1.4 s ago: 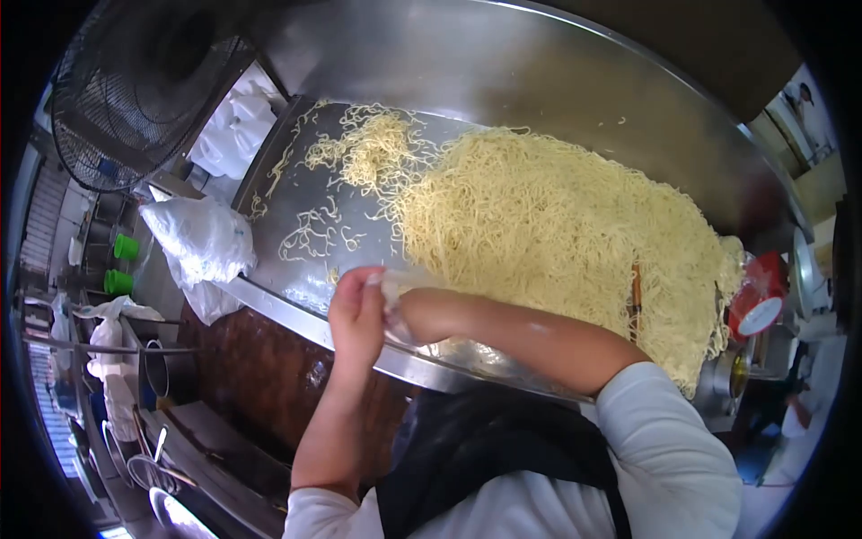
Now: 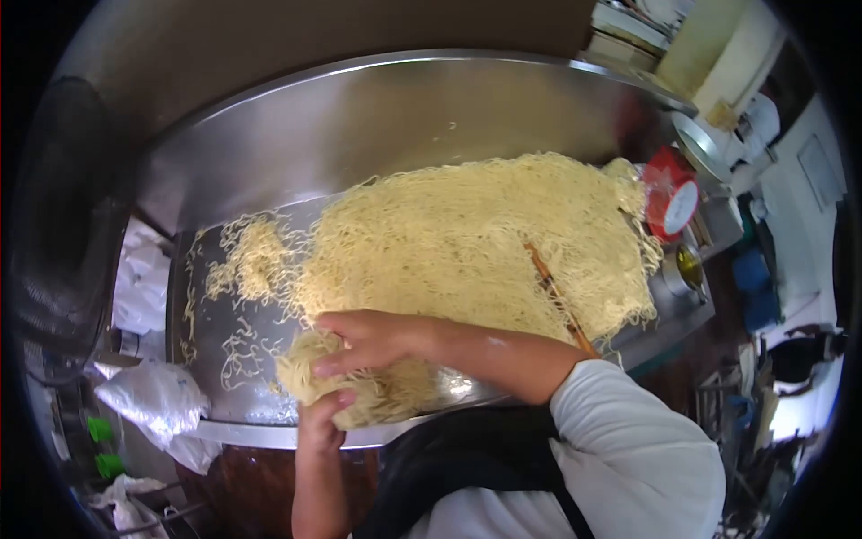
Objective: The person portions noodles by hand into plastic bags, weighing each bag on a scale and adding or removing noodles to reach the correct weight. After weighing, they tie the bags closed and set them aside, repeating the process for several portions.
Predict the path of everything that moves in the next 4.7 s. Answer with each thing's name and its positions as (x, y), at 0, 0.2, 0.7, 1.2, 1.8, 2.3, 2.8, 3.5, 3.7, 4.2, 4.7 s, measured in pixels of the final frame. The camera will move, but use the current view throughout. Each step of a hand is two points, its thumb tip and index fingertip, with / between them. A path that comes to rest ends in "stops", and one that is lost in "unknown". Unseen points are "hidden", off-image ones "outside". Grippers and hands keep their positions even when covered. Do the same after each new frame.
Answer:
clear plastic bag of noodles: (330, 381) (299, 397) (322, 388) (310, 386) (308, 398) (308, 402) (234, 399) (241, 396) stops
left hand: (352, 399)/(337, 353) (291, 414)/(278, 369) (314, 406)/(294, 377) (274, 395)/(276, 381) (238, 388)/(236, 376) (308, 398)/(301, 394) (207, 388)/(216, 388) (224, 400)/(221, 395) (230, 396)/(226, 394) (235, 394)/(229, 392) (228, 393)/(223, 381)
right hand: (337, 372)/(338, 344) (430, 344)/(423, 325) (410, 306)/(401, 275) (299, 412)/(297, 409) (354, 379)/(353, 365) (327, 392)/(323, 378) (278, 300)/(305, 319) (306, 312)/(316, 302) (312, 293)/(317, 283) (285, 311)/(293, 298) (270, 359)/(266, 329)

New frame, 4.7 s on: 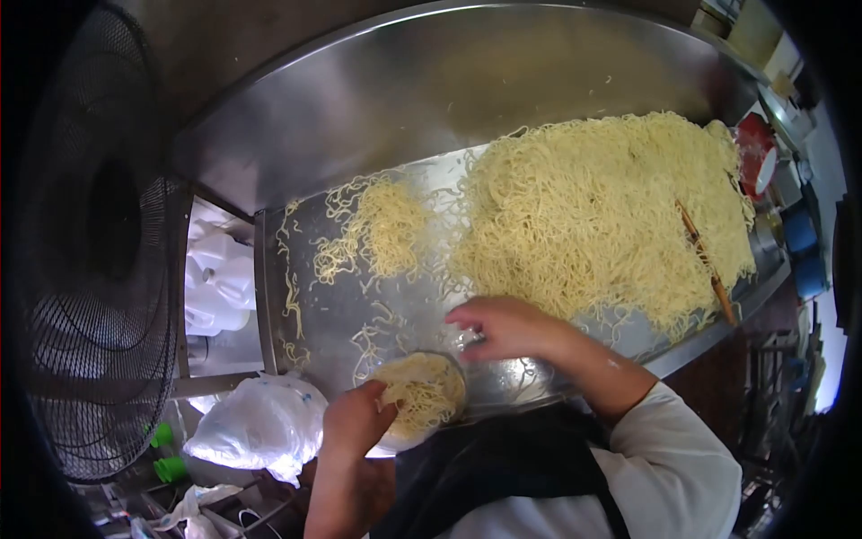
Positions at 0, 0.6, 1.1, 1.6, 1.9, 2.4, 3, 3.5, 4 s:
clear plastic bag of noodles: (418, 396) (411, 398) (411, 401) (449, 419) (609, 434) (791, 356) hidden hidden (814, 139)
left hand: (395, 404)/(381, 389) (351, 354)/(363, 349) (382, 390)/(381, 374) (415, 392)/(423, 391) (606, 407)/(600, 408) (819, 312)/(814, 315) unknown
right hand: (465, 351)/(452, 312) (426, 383)/(429, 375) (410, 411)/(408, 397) (501, 418)/(487, 398) (649, 436)/(649, 421) (795, 340)/(793, 326) unknown

